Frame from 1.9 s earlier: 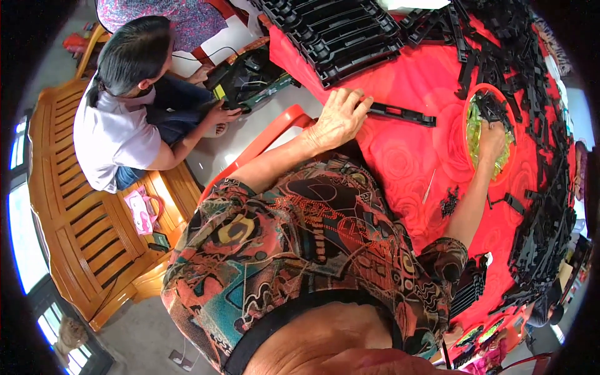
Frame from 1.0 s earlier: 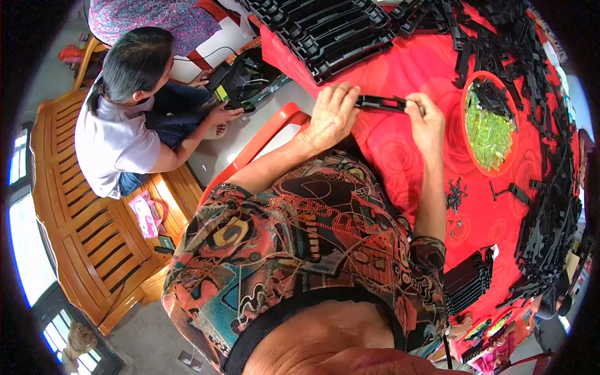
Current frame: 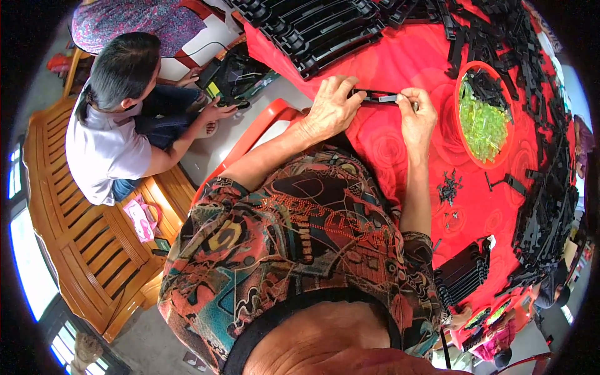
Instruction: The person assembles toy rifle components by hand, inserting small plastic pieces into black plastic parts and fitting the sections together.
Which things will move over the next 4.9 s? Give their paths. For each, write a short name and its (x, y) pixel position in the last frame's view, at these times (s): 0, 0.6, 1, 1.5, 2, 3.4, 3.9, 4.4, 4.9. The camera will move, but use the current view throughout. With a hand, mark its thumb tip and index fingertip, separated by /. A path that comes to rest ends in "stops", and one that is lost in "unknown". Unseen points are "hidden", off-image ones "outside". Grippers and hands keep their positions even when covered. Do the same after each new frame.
small flat black strip: (386, 98) (380, 102) (378, 114) hidden hidden (373, 111) (365, 135) (368, 113) (389, 115)
thin metal rod tool: (414, 106) (410, 115) (406, 125) (370, 140) (345, 112) (405, 117) (361, 97) (413, 120) (418, 123)
left hand: (355, 105)/(363, 93) (365, 111)/(369, 96) (369, 121)/(367, 119) (337, 109)/(339, 115) (365, 154)/(364, 159) (364, 118)/(364, 117) (357, 133)/(355, 140) (357, 115)/(358, 121) (362, 124)/(362, 120)
right hand: (399, 95)/(402, 93) (392, 98)/(396, 98) (388, 109)/(393, 106) (369, 102)/(359, 86) (337, 75)/(330, 63) (386, 110)/(385, 110) (350, 58)/(350, 64) (391, 89)/(387, 89) (400, 114)/(399, 116)

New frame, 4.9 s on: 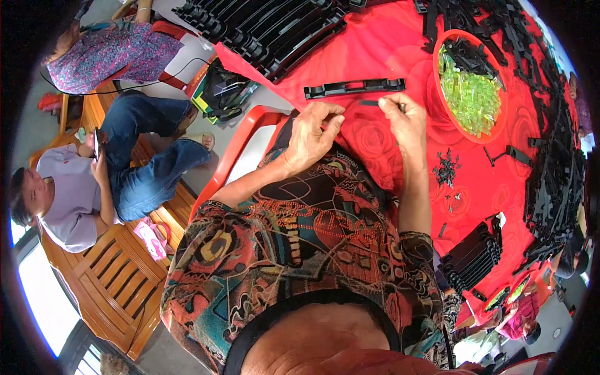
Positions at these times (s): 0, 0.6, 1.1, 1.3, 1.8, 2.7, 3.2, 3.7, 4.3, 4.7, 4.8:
small flat black strip: (369, 103) (376, 114) stops
thin metal rod tool: (401, 107) (441, 112) (461, 115) (464, 109) (438, 103) (381, 95) (378, 92) hidden hidden hidden (417, 101)
left hand: (340, 118)/(339, 113) (335, 102)/(339, 88) (337, 105)/(341, 90) (339, 108)/(343, 94) (359, 128)/(359, 127) (336, 102)/(340, 89) (339, 100)/(346, 86) stops
right hand: (380, 101)/(380, 103) (426, 101)/(429, 98) (457, 111)/(457, 107) (455, 108)/(456, 106) (374, 134)/(374, 127) (369, 83)/(374, 85) (366, 81)/(372, 84) (361, 89)/(365, 85) (358, 97)/(356, 86) (390, 87)/(388, 78) (404, 92)/(403, 85)

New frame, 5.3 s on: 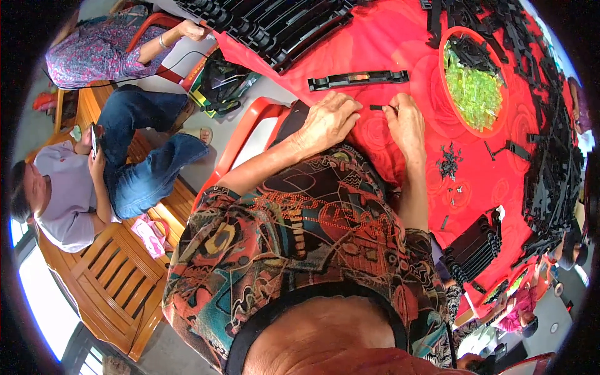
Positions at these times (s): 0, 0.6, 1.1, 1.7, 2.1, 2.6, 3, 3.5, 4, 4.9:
small flat black strip: (379, 108) (358, 106) (361, 77) (359, 78) (360, 78) (361, 78) (361, 77) hidden hidden hidden
thin metal rod tool: (406, 101) (387, 108) (394, 79) hidden hidden hidden hidden (409, 103) (386, 97) (408, 91)
left hand: (356, 116)/(357, 106) (351, 109)/(352, 104) (336, 101)/(340, 83) (338, 96)/(347, 79) (341, 92)/(352, 79) (343, 93)/(354, 81) (343, 92)/(356, 80) (347, 90)/(354, 81) (353, 89)/(358, 80) (351, 86)/(364, 76)
right hand: (391, 107)/(397, 104) (367, 102)/(372, 104) (374, 74)/(377, 76) (370, 72)/(378, 77) (370, 73)/(379, 78) (369, 76)/(379, 80) (369, 75)/(381, 77) (425, 65)/(413, 65) (381, 89)/(376, 76) (444, 76)/(434, 69)

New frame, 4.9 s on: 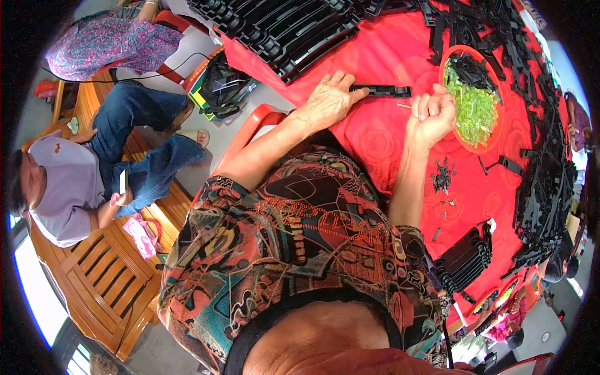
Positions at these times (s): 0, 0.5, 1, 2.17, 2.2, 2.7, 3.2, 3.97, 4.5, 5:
long black plastic housing: (367, 91) (371, 91) (371, 91) (369, 90) (369, 90) (369, 91) (369, 89) (275, 20) (270, 8) hidden
thin metal rod tool: (408, 107) (387, 92) (386, 91) (386, 90) (386, 89) (384, 90) (384, 88) (386, 116) (385, 122) hidden
left hand: (353, 99)/(366, 90) (356, 99)/(370, 91) (356, 99)/(370, 90) (355, 99)/(354, 95) (355, 98)/(354, 95) (354, 99)/(355, 95) (354, 98)/(356, 94) (293, 27)/(286, 22) (278, 13)/(269, 5) (354, 101)/(354, 94)
right hand: (444, 94)/(434, 87) (425, 72)/(410, 69) (429, 70)/(408, 67) (430, 71)/(410, 67) (430, 72)/(411, 67) (427, 68)/(407, 66) (421, 64)/(405, 62) (425, 94)/(411, 92) (418, 96)/(406, 95) (405, 72)/(424, 67)

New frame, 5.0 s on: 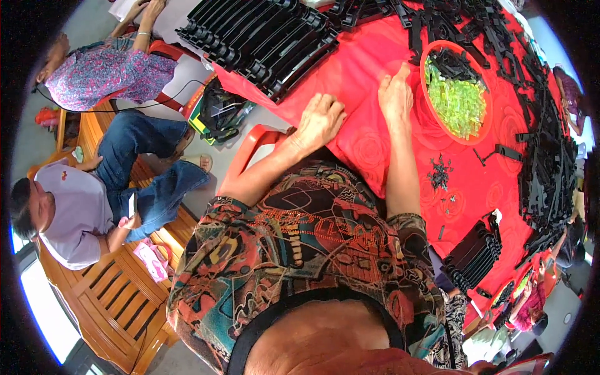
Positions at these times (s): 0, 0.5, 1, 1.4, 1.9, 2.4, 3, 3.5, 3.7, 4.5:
thin metal rod tool: hidden hidden hidden (372, 114) (414, 109) (434, 71) (383, 101) (373, 103) (369, 106) (359, 111)
long black plastic housing: (415, 39) (412, 43) (382, 80) (388, 79) (363, 82) (363, 87) (346, 104) stops
left hand: (342, 112)/(341, 105) (343, 117)/(341, 111) (344, 105)/(339, 100) (363, 101)/(359, 87) (340, 104)/(336, 84) (343, 105)/(339, 89) (328, 125)/(325, 108) (332, 123)/(341, 106) (336, 119)/(345, 105) (341, 119)/(345, 109)
right hand: (388, 77)/(406, 68) (392, 60)/(408, 62) (356, 107)/(360, 105) (371, 108)/(371, 98) (403, 99)/(404, 96) (428, 68)/(433, 69) (368, 95)/(373, 94) (359, 100)/(364, 100) (360, 101)/(364, 100) (357, 110)/(358, 106)

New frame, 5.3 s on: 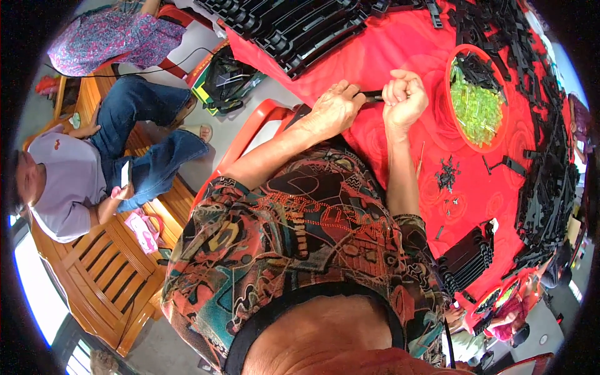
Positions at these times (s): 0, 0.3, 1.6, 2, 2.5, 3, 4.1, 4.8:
thin metal rod tool: (380, 97) (376, 98) hidden (405, 108) (470, 101) (469, 67) (397, 122) (399, 126)
left hand: (354, 106)/(359, 100) (355, 107)/(359, 102) (355, 105)/(362, 99) (359, 106)/(366, 99) (356, 106)/(364, 97) (355, 107)/(364, 96) (367, 100)/(365, 103) (359, 108)/(353, 102)
right hand: (418, 79)/(397, 71) (406, 77)/(386, 72) (433, 78)/(414, 71) (435, 84)/(425, 79) (465, 88)/(464, 87) (463, 63)/(468, 60) (385, 109)/(383, 100) (382, 99)/(383, 97)

